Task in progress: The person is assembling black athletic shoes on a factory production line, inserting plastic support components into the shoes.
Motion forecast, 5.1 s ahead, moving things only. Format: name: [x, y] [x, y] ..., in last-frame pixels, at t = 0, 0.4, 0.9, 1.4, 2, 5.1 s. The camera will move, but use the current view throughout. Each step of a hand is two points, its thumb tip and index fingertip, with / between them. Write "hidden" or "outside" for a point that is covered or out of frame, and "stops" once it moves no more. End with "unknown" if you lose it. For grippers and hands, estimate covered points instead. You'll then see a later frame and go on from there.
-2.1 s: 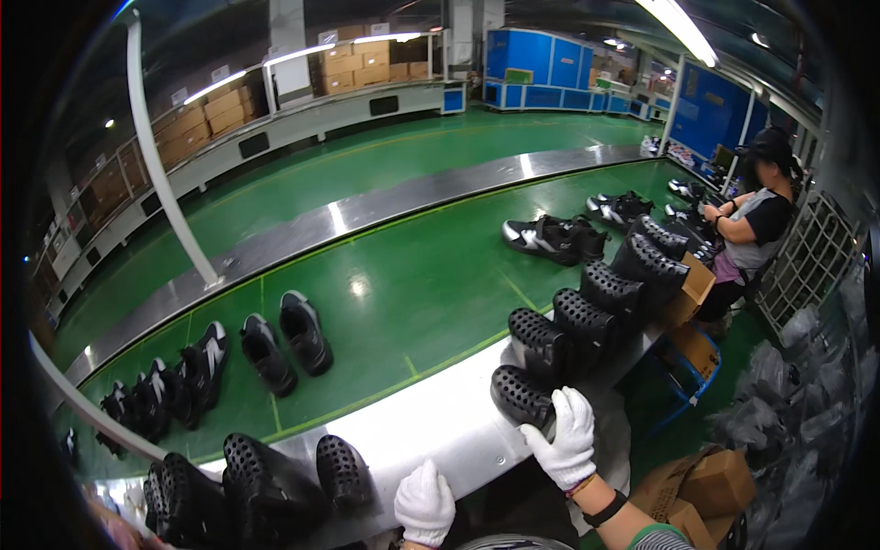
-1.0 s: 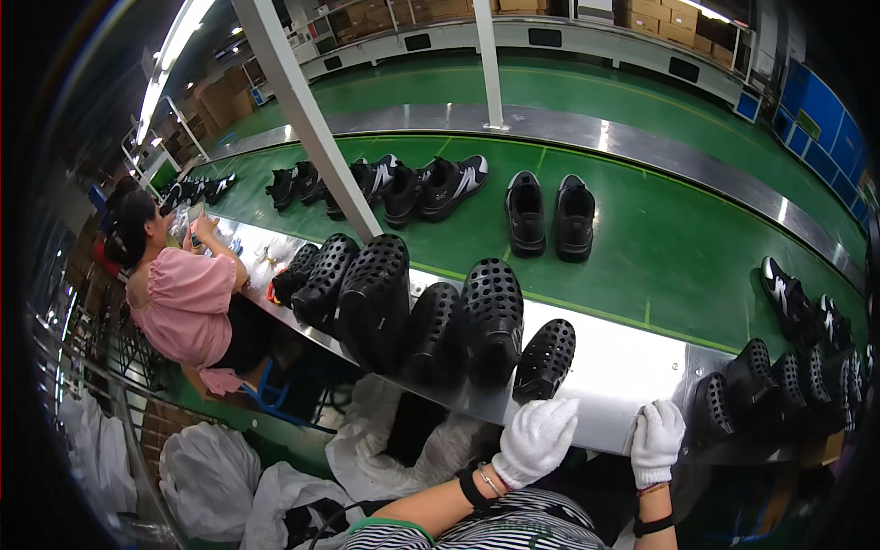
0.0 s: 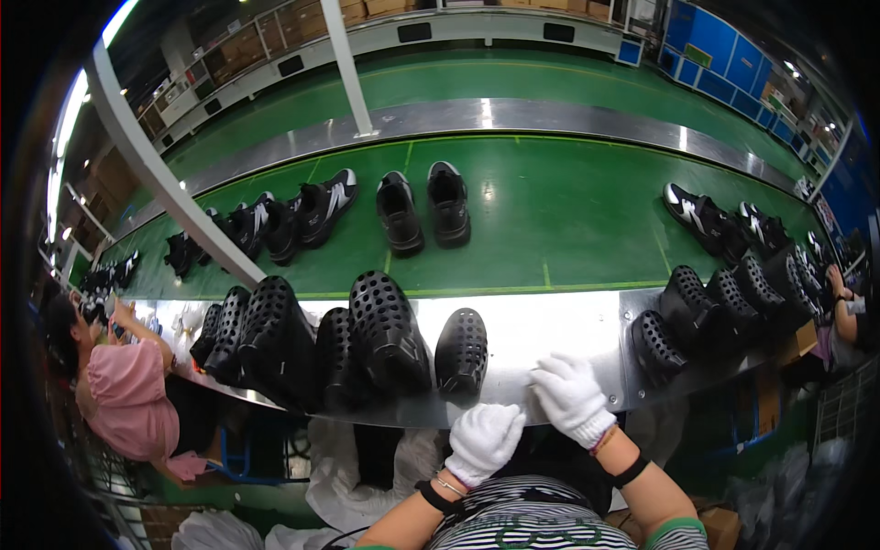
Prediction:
black and grey sneaker (right foot): [723, 227] [723, 227] [723, 227] [723, 227] [723, 227] [697, 221]
left hand: [521, 417]/[520, 412] [516, 409]/[513, 406] [530, 406]/[521, 411] [582, 411]/[581, 402] [576, 412]/[586, 392] unknown
right hand: [543, 386]/[542, 377] [504, 357]/[498, 336] [541, 388]/[547, 375] [605, 434]/[610, 428] unknown

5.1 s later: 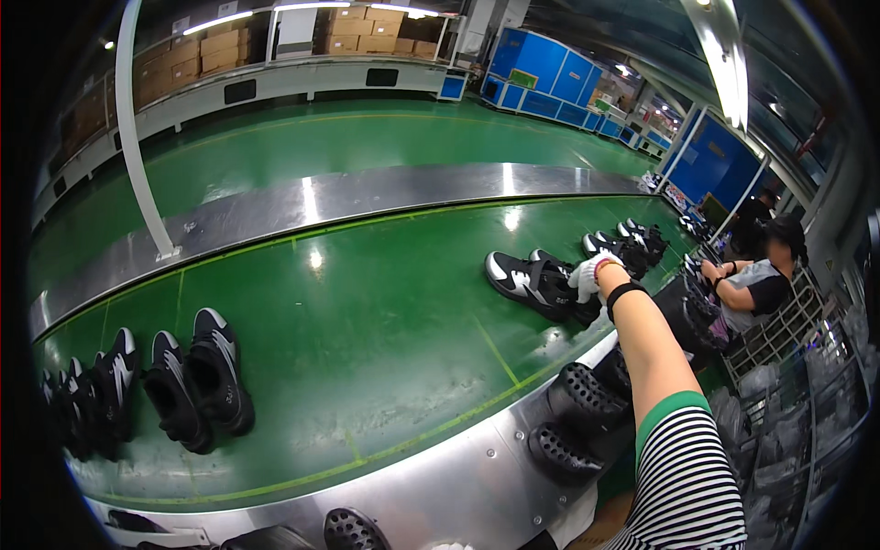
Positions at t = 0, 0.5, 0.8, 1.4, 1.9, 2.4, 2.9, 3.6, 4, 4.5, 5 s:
black and grey sneaker (left foot): [528, 285] [503, 300] [498, 281] [434, 511] [460, 514] [447, 509] stops
black and grey sneaker (right foot): [564, 279] [542, 291] [554, 300] [510, 494] [523, 501] [512, 491] [518, 501] [520, 502] [524, 507] [519, 493] [550, 513]
right hand: [587, 305]/[571, 285] [543, 318]/[548, 306] [516, 285]/[533, 284] outside/[513, 529] [537, 514]/[516, 481] [534, 509]/[509, 478] [513, 474]/[502, 460] [520, 450]/[505, 447] [494, 487]/[487, 449] [592, 457]/[584, 441] [613, 478]/[617, 469]

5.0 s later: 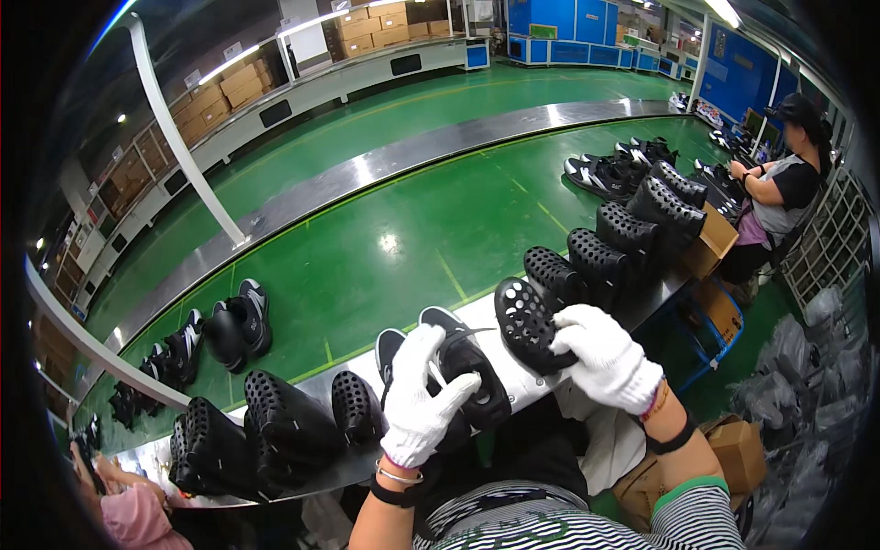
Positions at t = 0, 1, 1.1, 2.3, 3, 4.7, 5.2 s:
black and grey sneaker (right foot): [467, 368] [464, 361] [464, 361] [464, 369] [457, 366] [457, 332] [457, 332]
black perforated plastic shoe insert: [531, 324] [504, 384] [499, 382] hidden hidden hidden hidden
black perforated plastic shoe insert: [355, 407] [355, 407] [355, 407] [355, 407] [355, 407] [378, 411] [459, 397]
left hand: [476, 386]/[438, 334] [469, 362]/[459, 350] [468, 360]/[460, 351] [444, 385]/[444, 368] [450, 382]/[448, 365] [393, 440]/[369, 419] [423, 410]/[398, 388]
right hand: [569, 361]/[559, 344] [518, 396]/[520, 367] [510, 392]/[514, 363] [485, 339]/[482, 341] [473, 441]/[478, 392] [400, 459]/[402, 396] [469, 421]/[473, 381]

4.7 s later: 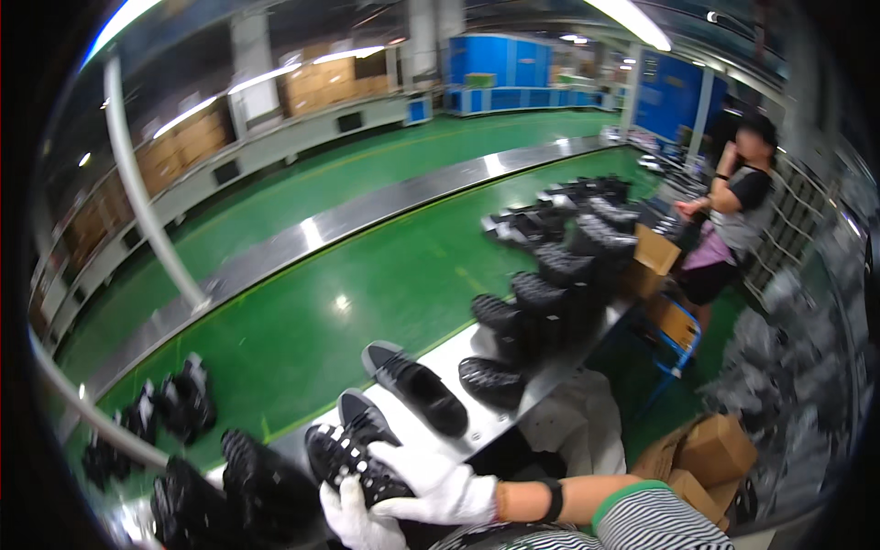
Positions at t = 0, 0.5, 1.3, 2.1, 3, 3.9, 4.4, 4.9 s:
black and grey sneaker (left foot): [374, 434] [371, 431] [395, 435] [402, 437] [405, 446] [380, 411] [322, 367] [280, 353]
black and grey sneaker (right foot): [417, 389] [417, 389] [417, 389] [417, 389] [417, 389] [414, 379] [347, 327] [311, 331]
black perforated plastic shoe insert: [352, 463] [422, 443] hidden hidden hidden hidden hidden hidden
left hand: [371, 489]/[344, 472] [394, 459]/[367, 443] [392, 436]/[395, 430] [416, 451]/[406, 434] [395, 474]/[386, 465] [400, 420]/[370, 410] [421, 466]/[398, 452] [420, 473]/[404, 457]
right hand: [380, 505]/[372, 446] [439, 463]/[436, 427] [424, 464]/[434, 437] [428, 449]/[421, 418] [425, 434]/[418, 424] [448, 454]/[426, 414] [345, 380]/[347, 358] [365, 412]/[357, 396]

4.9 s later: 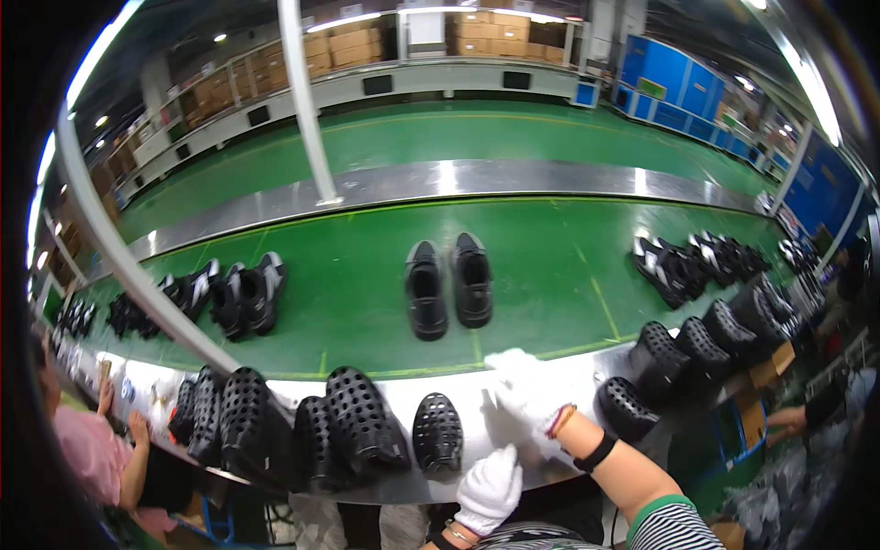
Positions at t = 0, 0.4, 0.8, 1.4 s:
right hand: [492, 387]/[490, 367] [527, 458]/[528, 441] stops

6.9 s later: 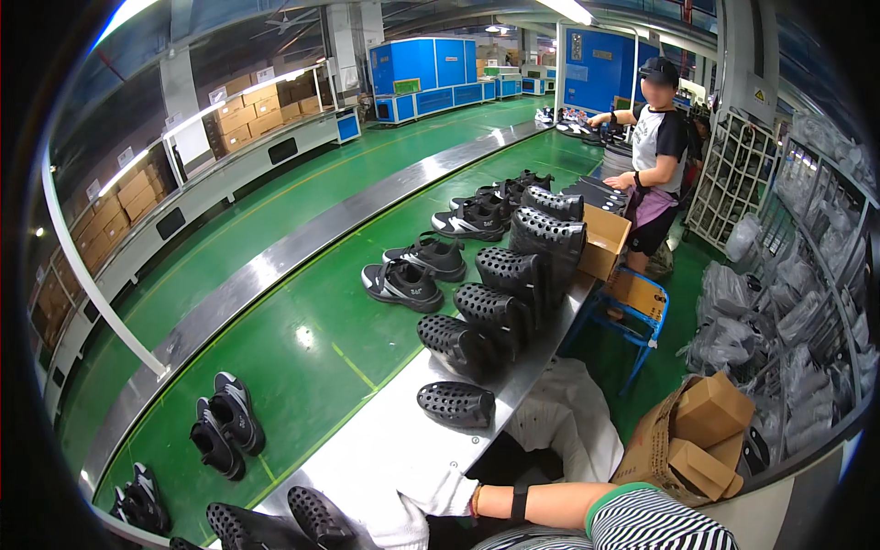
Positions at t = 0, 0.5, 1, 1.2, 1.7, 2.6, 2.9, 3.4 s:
right hand: [402, 491]/[390, 478] [400, 498]/[400, 493] [392, 491]/[385, 483] [431, 478]/[418, 459] [540, 382]/[537, 376] [562, 345]/[563, 336] [515, 386]/[525, 379] [516, 428]/[527, 431]

